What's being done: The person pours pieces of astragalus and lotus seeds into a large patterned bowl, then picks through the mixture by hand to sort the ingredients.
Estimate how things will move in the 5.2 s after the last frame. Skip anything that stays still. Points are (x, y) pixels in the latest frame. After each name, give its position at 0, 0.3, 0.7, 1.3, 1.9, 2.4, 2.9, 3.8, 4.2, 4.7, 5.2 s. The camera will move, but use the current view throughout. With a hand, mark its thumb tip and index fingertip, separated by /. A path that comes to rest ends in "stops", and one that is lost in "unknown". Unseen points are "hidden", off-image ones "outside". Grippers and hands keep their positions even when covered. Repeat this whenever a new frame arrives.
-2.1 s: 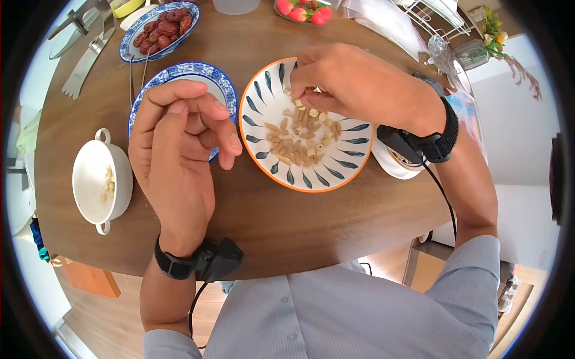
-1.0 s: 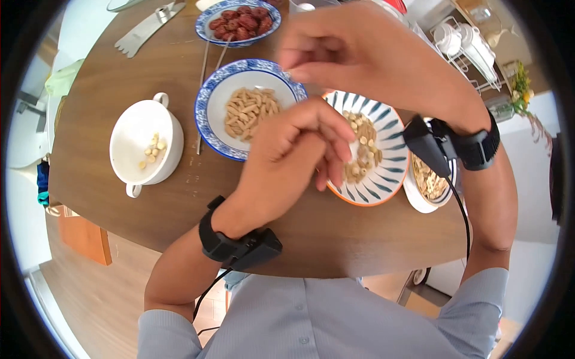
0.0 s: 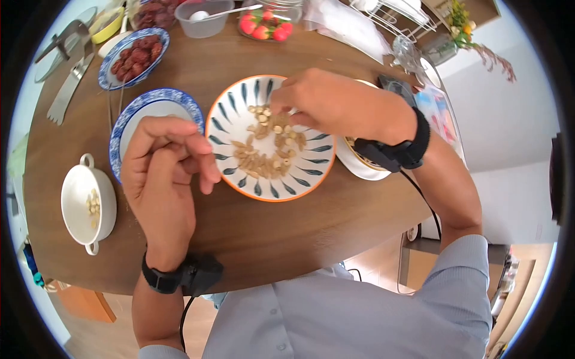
pair of pale lotus seeds: hidden hidden hidden hidden (233, 105) (169, 155) (66, 214) hidden hidden hidden hidden
small bunch of pale lotus seeds: hidden hidden hidden hidden hidden hidden hidden (270, 118) (199, 214) (64, 220) hidden
left hand: (170, 144)/(188, 126) (169, 138)/(188, 118) (168, 138)/(187, 116) (173, 137)/(192, 117) (190, 114)/(230, 91) (156, 112)/(200, 94) (57, 184)/(65, 163) (47, 199)/(61, 174) (149, 195)/(190, 162) (52, 212)/(62, 187) (54, 210)/(69, 186)
right hand: (293, 112)/(293, 108) (283, 123)/(279, 117) (299, 111)/(296, 107) (306, 120)/(301, 112) (253, 101)/(248, 90) (294, 104)/(285, 95) (307, 137)/(299, 135) (282, 121)/(282, 110) (235, 201)/(219, 186) (301, 160)/(296, 153) (298, 150)/(295, 146)

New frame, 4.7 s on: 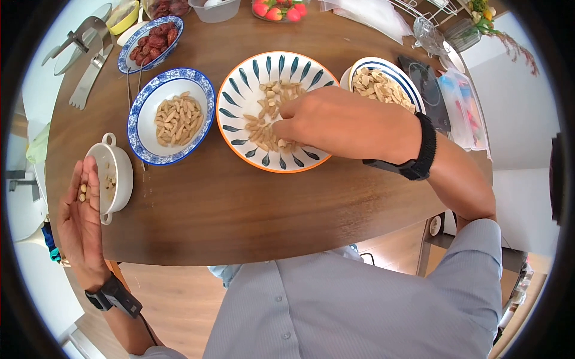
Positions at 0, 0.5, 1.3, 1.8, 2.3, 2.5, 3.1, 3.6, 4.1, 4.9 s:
small bunch of pale lotus seeds: hidden hidden hidden hidden (94, 177) (82, 180) (89, 181) hidden hidden hidden
left hand: (71, 184)/(82, 163) (73, 182)/(89, 162) (123, 170)/(149, 146) (161, 136)/(209, 102) (84, 175)/(96, 146) (75, 180)/(83, 155) (77, 183)/(85, 160) (73, 188)/(84, 167) (101, 175)/(114, 143) (173, 86)/(212, 64)
right hand: (304, 135)/(300, 128) (300, 124)/(297, 121) (288, 141)/(285, 136) (202, 166)/(191, 152) (269, 136)/(261, 132) (265, 137)/(256, 133) (274, 140)/(272, 134) (277, 121)/(280, 118) (294, 107)/(282, 105) (360, 86)/(351, 76)

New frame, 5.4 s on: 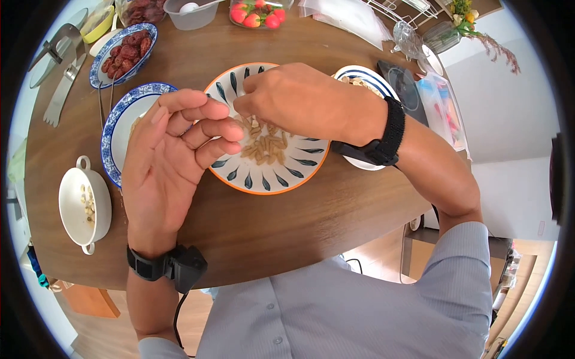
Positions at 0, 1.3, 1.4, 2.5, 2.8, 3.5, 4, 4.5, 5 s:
left hand: (147, 109)/(199, 92) (140, 119)/(182, 100) (143, 120)/(187, 104) (203, 161)/(220, 157) (156, 149)/(163, 142) (159, 146)/(170, 140) (165, 147)/(175, 139) (229, 203)/(253, 211) (232, 228)/(260, 242)
right hand: (263, 109)/(258, 107) (258, 116)/(265, 109) (261, 120)/(269, 112) (142, 93)/(148, 94) (244, 95)/(243, 89) (254, 107)/(244, 98) (261, 94)/(254, 94) (101, 153)/(96, 153) (76, 194)/(73, 197)

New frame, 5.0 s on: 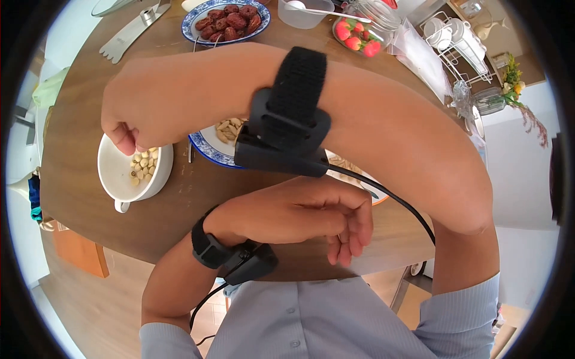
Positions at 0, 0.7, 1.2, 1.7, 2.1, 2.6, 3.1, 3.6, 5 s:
left hand: (336, 228)/(360, 244) (338, 226)/(354, 244) (343, 230)/(354, 247) (341, 243)/(351, 260) (337, 250)/(348, 268) (328, 242)/(350, 261) (333, 241)/(349, 259) (343, 240)/(349, 259) (325, 157)/(349, 165)
right hand: (142, 141)/(132, 142) (371, 116)/(373, 114) (360, 115)/(357, 109) (133, 139)/(138, 129) (316, 100)/(314, 95) (363, 122)/(363, 120) (361, 122)/(360, 118) (366, 126)/(365, 125) (356, 154)/(355, 147)

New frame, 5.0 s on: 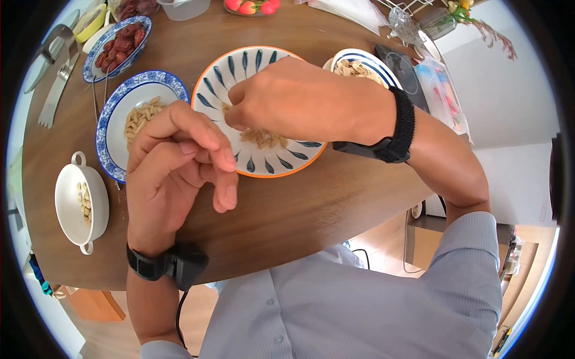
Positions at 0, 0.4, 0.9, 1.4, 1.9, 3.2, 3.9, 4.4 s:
left hand: (184, 144)/(205, 143) (182, 141)/(202, 139) (188, 141)/(204, 138) (189, 137)/(202, 140) (191, 138)/(205, 142) (244, 220)/(272, 237) (247, 231)/(271, 249) (246, 235)/(271, 250)
right hand: (259, 119)/(257, 113) (261, 122)/(259, 113) (368, 87)/(371, 80) (286, 133)/(261, 108) (285, 119)/(285, 114) (267, 102)/(271, 98) (158, 139)/(156, 126) (154, 125)/(156, 116)

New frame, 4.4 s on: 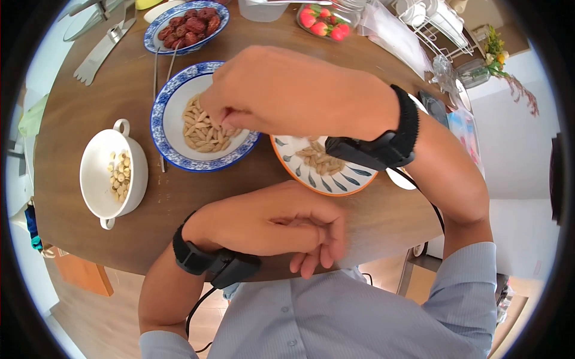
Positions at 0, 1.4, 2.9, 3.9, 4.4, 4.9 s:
handful of tan oblong root pieces: hidden hidden (290, 122) (298, 136) (323, 140) (264, 125)
left hand: (314, 243)/(332, 259) (283, 135)/(314, 139) (270, 91)/(311, 89) (286, 111)/(317, 107) (297, 110)/(333, 110) (244, 112)/(275, 92)
right hand: (234, 120)/(237, 111) (347, 154)/(346, 146) (371, 139)/(368, 123) (365, 127)/(357, 121) (345, 124)/(334, 114) (350, 161)/(350, 141)

